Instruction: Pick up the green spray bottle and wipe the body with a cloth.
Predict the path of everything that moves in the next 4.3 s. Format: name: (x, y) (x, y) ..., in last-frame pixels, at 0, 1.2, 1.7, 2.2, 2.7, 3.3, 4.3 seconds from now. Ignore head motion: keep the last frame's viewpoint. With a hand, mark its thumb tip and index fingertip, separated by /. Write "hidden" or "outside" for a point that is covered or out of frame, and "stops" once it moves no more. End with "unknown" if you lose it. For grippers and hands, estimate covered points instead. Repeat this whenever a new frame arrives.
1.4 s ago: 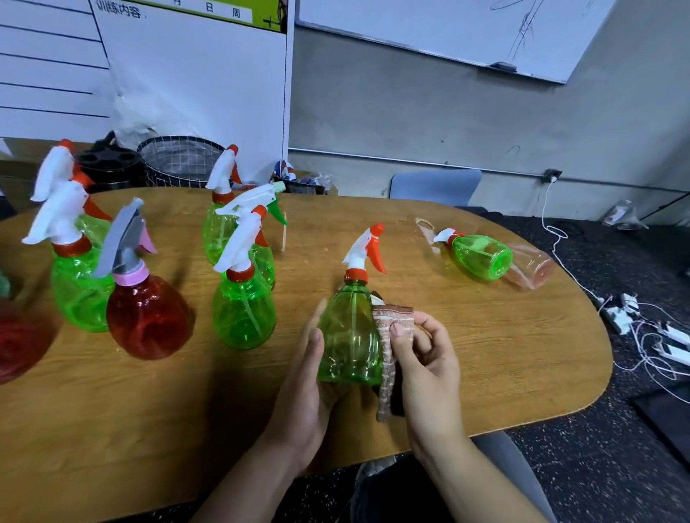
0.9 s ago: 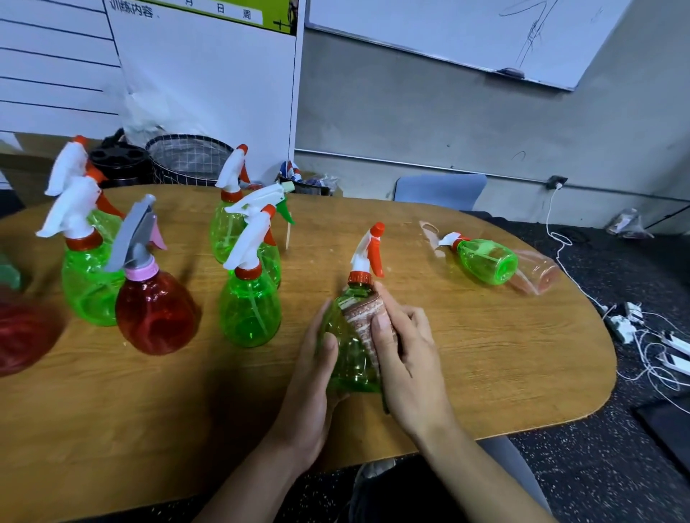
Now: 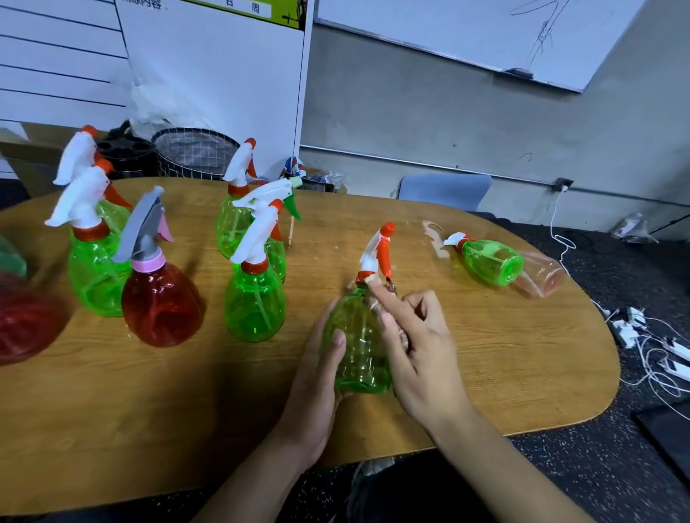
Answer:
green spray bottle: (360, 340) (352, 344) (364, 349) (368, 338) (360, 341) (361, 345) (363, 325)
brown striped cloth: (388, 302) (379, 310) (402, 324) (401, 350) (401, 307) (393, 314) (359, 365)
left hand: (344, 332)/(344, 296) (337, 329)/(344, 298) (371, 343)/(355, 301) (348, 326)/(347, 297) (329, 317)/(346, 297) (342, 327)/(352, 299) (327, 325)/(349, 304)
right hand: (387, 311)/(374, 282) (364, 320)/(356, 288) (389, 304)/(378, 280) (419, 313)/(400, 299) (386, 291)/(382, 277) (376, 303)/(368, 281) (343, 400)/(328, 370)

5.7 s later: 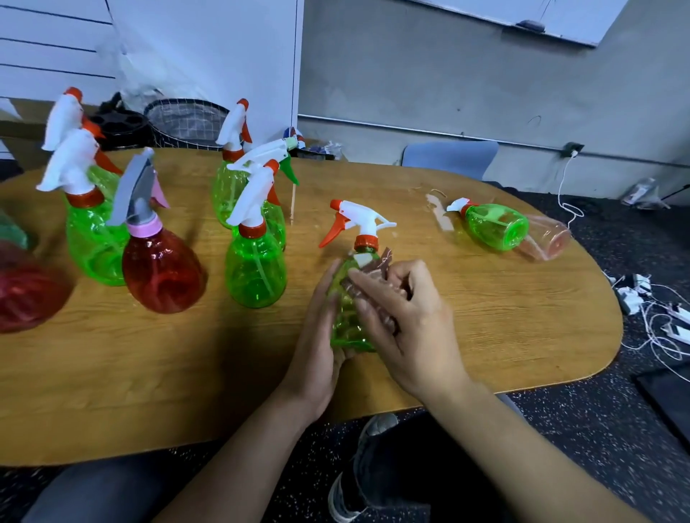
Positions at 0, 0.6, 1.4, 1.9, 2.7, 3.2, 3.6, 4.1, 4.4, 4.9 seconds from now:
green spray bottle: (349, 302) (366, 305) (374, 302) (369, 303) (378, 306) (374, 309) (378, 305) (380, 307) (374, 306) (379, 309)
brown striped cloth: (376, 276) (396, 270) (395, 227) (395, 250) (393, 214) (360, 230) (415, 226) (405, 196) (424, 221) (406, 203)
left hand: (342, 285)/(346, 259) (388, 329)/(351, 267) (391, 339)/(358, 269) (391, 335)/(353, 267) (401, 348)/(368, 271) (399, 345)/(364, 271) (399, 349)/(370, 274) (397, 351)/(370, 274) (397, 347)/(366, 272) (399, 352)/(371, 276)
right hand: (365, 298)/(361, 269) (398, 267)/(395, 252) (405, 235)/(396, 218) (393, 258)/(381, 242) (388, 221)/(382, 202) (363, 252)/(353, 235) (411, 231)/(403, 214) (390, 191)/(383, 189) (408, 214)/(402, 216) (392, 203)/(386, 196)

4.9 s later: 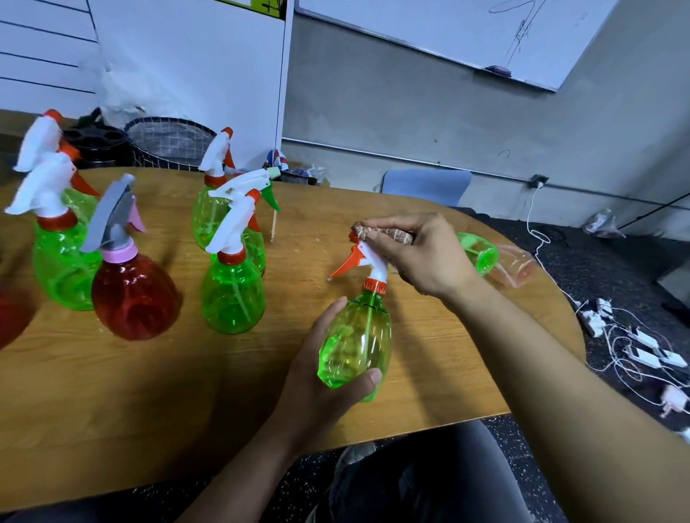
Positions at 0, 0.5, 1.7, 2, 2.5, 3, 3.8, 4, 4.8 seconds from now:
green spray bottle: (357, 338) (354, 334) (342, 315) (334, 319) (344, 321) (340, 319) (335, 322) (336, 321) (341, 324)
brown striped cloth: (384, 234) (421, 233) (383, 372) (380, 372) (384, 378) (382, 373) (382, 371) (431, 322) (378, 239)
left hand: (375, 381)/(350, 305) (376, 374)/(345, 298) (341, 331)/(320, 286) (347, 343)/(320, 292) (314, 316)/(326, 295) (352, 328)/(322, 285) (366, 359)/(319, 289) (366, 358)/(320, 288) (366, 361)/(325, 290)
right hand: (371, 234)/(366, 226) (395, 228)/(394, 223) (380, 332)/(370, 318) (376, 340)/(368, 327) (377, 341)/(371, 328) (378, 341)/(372, 326) (378, 341)/(371, 326) (419, 305)/(423, 290) (370, 248)/(367, 235)

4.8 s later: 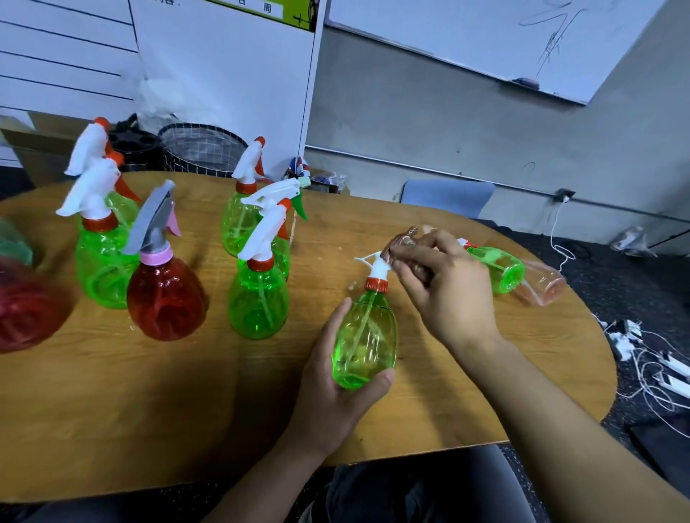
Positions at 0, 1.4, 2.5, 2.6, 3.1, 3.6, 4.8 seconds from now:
green spray bottle: (365, 336) (364, 338) (366, 338) (365, 338) (364, 333) (397, 318) (669, 304)
brown striped cloth: (405, 252) (423, 269) (441, 261) (442, 257) (437, 284) (449, 285) hidden
left hand: (390, 375)/(350, 301) (388, 376)/(353, 303) (389, 376)/(351, 303) (388, 373)/(350, 302) (391, 368)/(349, 299) (442, 388)/(369, 275) outside/(672, 147)
right hand: (397, 261)/(394, 248) (412, 267)/(410, 252) (428, 261)/(425, 247) (430, 256)/(428, 244) (417, 285)/(414, 268) (422, 277)/(423, 261) unknown

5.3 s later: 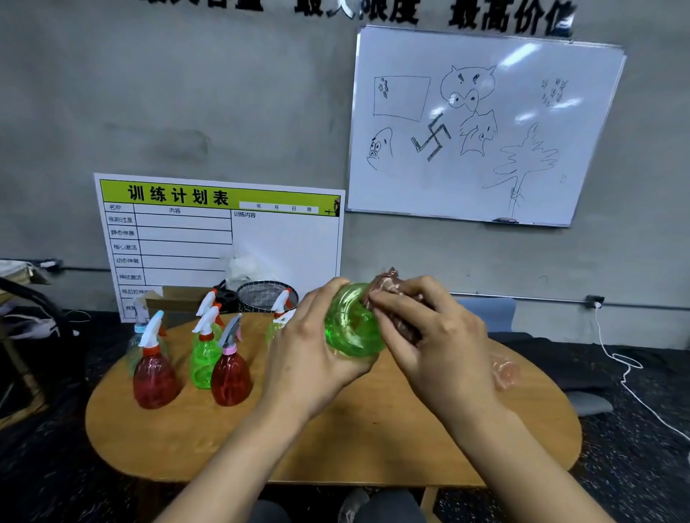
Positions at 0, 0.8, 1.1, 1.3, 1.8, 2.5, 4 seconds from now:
green spray bottle: (354, 319) (337, 324) (342, 342) (329, 347) (329, 362) (287, 407) (268, 380)
brown striped cloth: (390, 300) (366, 317) (376, 325) (360, 335) (379, 366) (323, 427) (332, 385)
left hand: (378, 350)/(349, 283) (364, 352)/(339, 288) (364, 371)/(338, 307) (357, 377)/(333, 312) (345, 396)/(324, 328) (305, 437)/(277, 381) (317, 384)/(281, 346)
right hand: (381, 308)/(375, 293) (361, 334)/(354, 320) (371, 339)/(366, 325) (351, 356)/(345, 341) (360, 353)/(357, 344) (313, 407)/(309, 401) (324, 370)/(321, 366)

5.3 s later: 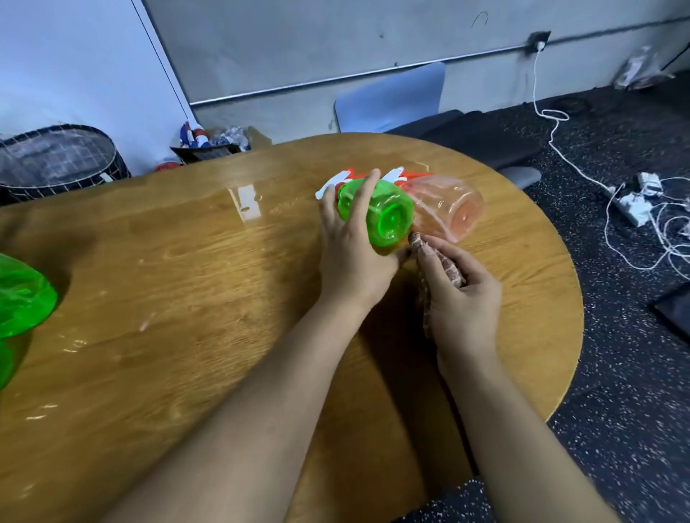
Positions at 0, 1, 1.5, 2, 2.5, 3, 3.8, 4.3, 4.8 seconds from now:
brown striped cloth: (440, 270) (202, 475) outside outside outside (14, 490) (24, 466) outside (77, 518)
green spray bottle: (377, 211) (67, 475) outside outside outside outside outside outside (15, 502)
left hand: (410, 244)/(375, 171) outside/(33, 436) outside outside outside outside outside outside outside
right hand: (424, 247)/(424, 239) (196, 435)/(173, 422) (116, 514)/(116, 479) outside/(72, 492) outside outside (13, 502)/outside (85, 478)/(49, 449) (62, 473)/(60, 454)

